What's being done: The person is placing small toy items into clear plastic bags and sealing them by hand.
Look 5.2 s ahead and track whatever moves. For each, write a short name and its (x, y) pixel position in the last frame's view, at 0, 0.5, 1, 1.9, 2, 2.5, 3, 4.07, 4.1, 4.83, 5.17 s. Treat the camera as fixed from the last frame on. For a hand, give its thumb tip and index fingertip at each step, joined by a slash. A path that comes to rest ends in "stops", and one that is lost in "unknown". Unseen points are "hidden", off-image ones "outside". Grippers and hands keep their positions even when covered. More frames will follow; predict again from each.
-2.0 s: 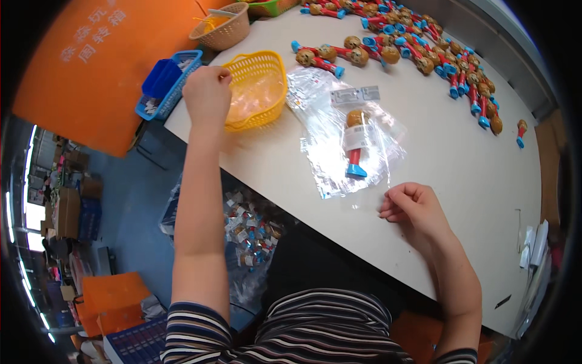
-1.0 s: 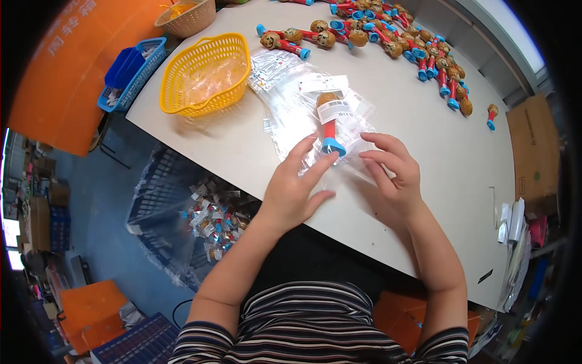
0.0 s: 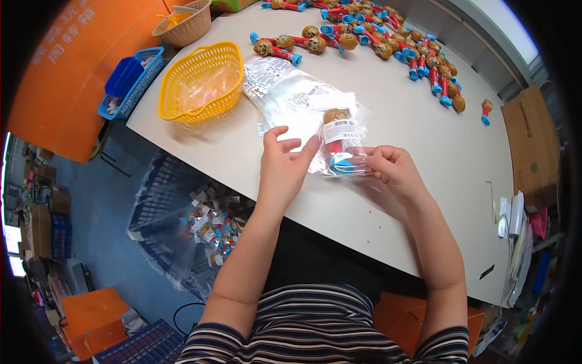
clear bag with red toy figure inside: (338, 135) (315, 136) (317, 139) (311, 140) (310, 143) (284, 150) (303, 157) (307, 166) (307, 166) (260, 202) (223, 245)
left hand: (321, 141)/(293, 134) (327, 125)/(307, 107) (317, 118)/(315, 109) (246, 120)/(295, 97) (247, 126)/(294, 101) (272, 134)/(264, 122) (282, 131)/(294, 122) (295, 208)/(287, 194) (296, 209)/(289, 194) (261, 226)/(245, 202) (238, 248)/(235, 245)
right hand: (367, 158)/(374, 170) (360, 167)/(369, 136) (345, 178)/(365, 135) (348, 177)/(357, 141) (346, 179)/(354, 145) (348, 183)/(367, 140) (353, 169)/(350, 157) (331, 191)/(337, 166) (329, 194)/(337, 164) (319, 242)/(309, 200) (321, 224)/(313, 210)

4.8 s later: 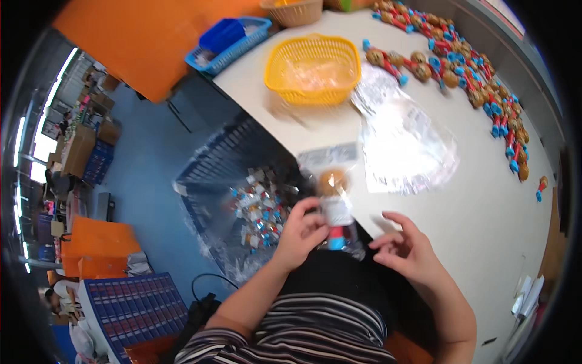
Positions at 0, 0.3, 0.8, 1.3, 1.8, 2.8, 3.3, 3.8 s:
clear bag with red toy figure inside: (334, 202) (267, 229) hidden hidden hidden hidden hidden hidden
left hand: (329, 225)/(319, 197) (281, 237)/(278, 233) (295, 179)/(304, 193) (281, 140)/(308, 192) (460, 167)/(464, 259) (484, 170)/(480, 218) (480, 176)/(482, 229) (479, 176)/(483, 230)
right hand: (379, 259)/(383, 217) (386, 243)/(382, 227) (385, 239)/(381, 228) (381, 243)/(377, 232) (483, 212)/(469, 192) (472, 249)/(480, 237) (470, 251)/(476, 244) (479, 250)/(486, 244)

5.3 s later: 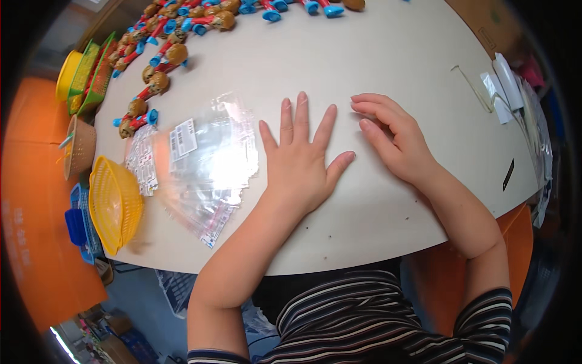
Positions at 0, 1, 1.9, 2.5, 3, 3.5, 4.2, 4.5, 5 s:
heap of red, blue and brown toy figures: (177, 23) (177, 23) (162, 14) (249, 11) (170, 44) (250, 51) (214, 41) stops
left hand: (348, 155)/(329, 108) (335, 113)/(316, 83) (392, 139)/(373, 99) (401, 129)/(389, 110) (395, 128)/(379, 97) (398, 147)/(386, 114) (305, 159)/(288, 126) (240, 174)/(231, 163) (235, 203)/(227, 185)
right hand: (368, 126)/(356, 113) (352, 107)/(349, 77) outside (443, 132)/(429, 114) (156, 36)/(170, 29) outside (296, 47)/(301, 50) (281, 125)/(291, 131) (252, 162)/(261, 173)

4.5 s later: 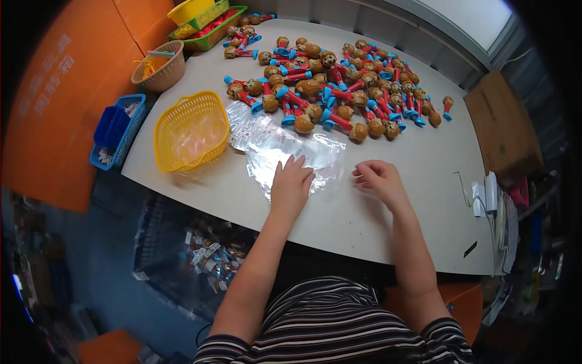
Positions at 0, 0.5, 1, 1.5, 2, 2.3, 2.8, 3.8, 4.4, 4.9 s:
red toy figure with brown head and blue base: (345, 125) (345, 125) (345, 125) (343, 123) (370, 152) (348, 189) (348, 187) (334, 193) (317, 188) (325, 179)
clear plastic bag with barcode label: (291, 159) (292, 163) (293, 160) (282, 158) (286, 164) (288, 163) (291, 169) (305, 172) (313, 176) (325, 173)
left hand: (313, 177)/(309, 167) (307, 191)/(311, 177) (319, 183)/(312, 168) (306, 185)/(306, 179) (315, 187)/(315, 182) (320, 184)/(318, 180) (330, 181)/(328, 176) (342, 198)/(340, 191) (355, 196)/(353, 189) (353, 211)/(353, 201)
right hand: (361, 161)/(357, 168) (332, 173)/(329, 183) (315, 167)/(314, 176) (345, 116)/(334, 138) (370, 156)/(361, 162) (351, 201)/(345, 199) (352, 197)/(343, 202) (353, 213)/(354, 198) (352, 214)/(355, 203) (353, 206)/(358, 200)

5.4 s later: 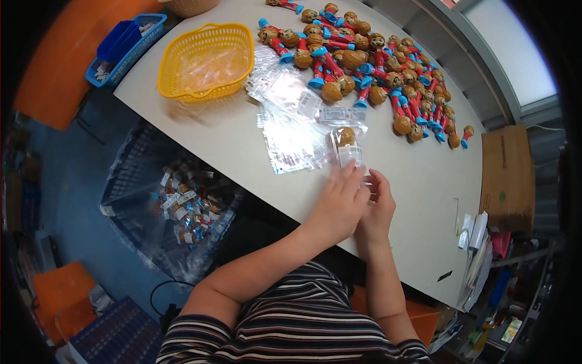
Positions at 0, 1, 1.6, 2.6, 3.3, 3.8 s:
left hand: (358, 204)/(363, 188) (349, 216)/(354, 210) (340, 217)/(342, 215) (345, 214)/(351, 211) stops
right hand: (357, 189)/(370, 174) (359, 207)/(357, 197) (356, 205)/(355, 197) stops

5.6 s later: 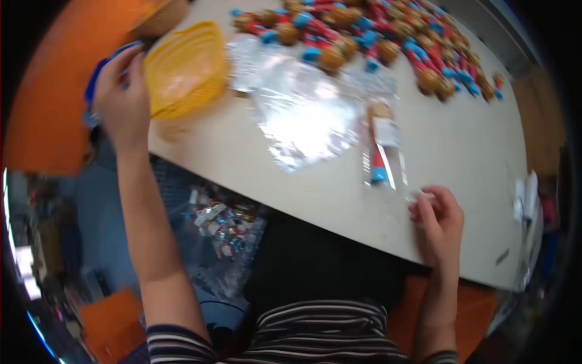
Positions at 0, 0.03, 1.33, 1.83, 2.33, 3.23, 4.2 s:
red toy figure with brown head and blue base: (379, 141) (379, 141) (370, 138) (370, 136) (374, 137) (371, 147) (370, 155)
clear plastic bag with barcode label: (383, 136) (383, 136) (370, 133) (371, 132) (374, 133) (373, 143) (370, 150)
left hand: (159, 60)/(158, 47) (175, 70)/(173, 55) (366, 177)/(354, 159) (349, 180)/(345, 154) (358, 200)/(374, 190) (364, 179)/(355, 190) (363, 189)/(355, 178)
right hand: (423, 199)/(423, 191) (423, 201)/(425, 191) (401, 188)/(404, 191) (409, 205)/(413, 201) (402, 194)/(399, 185) (414, 189)/(419, 186) (397, 198)/(401, 196)

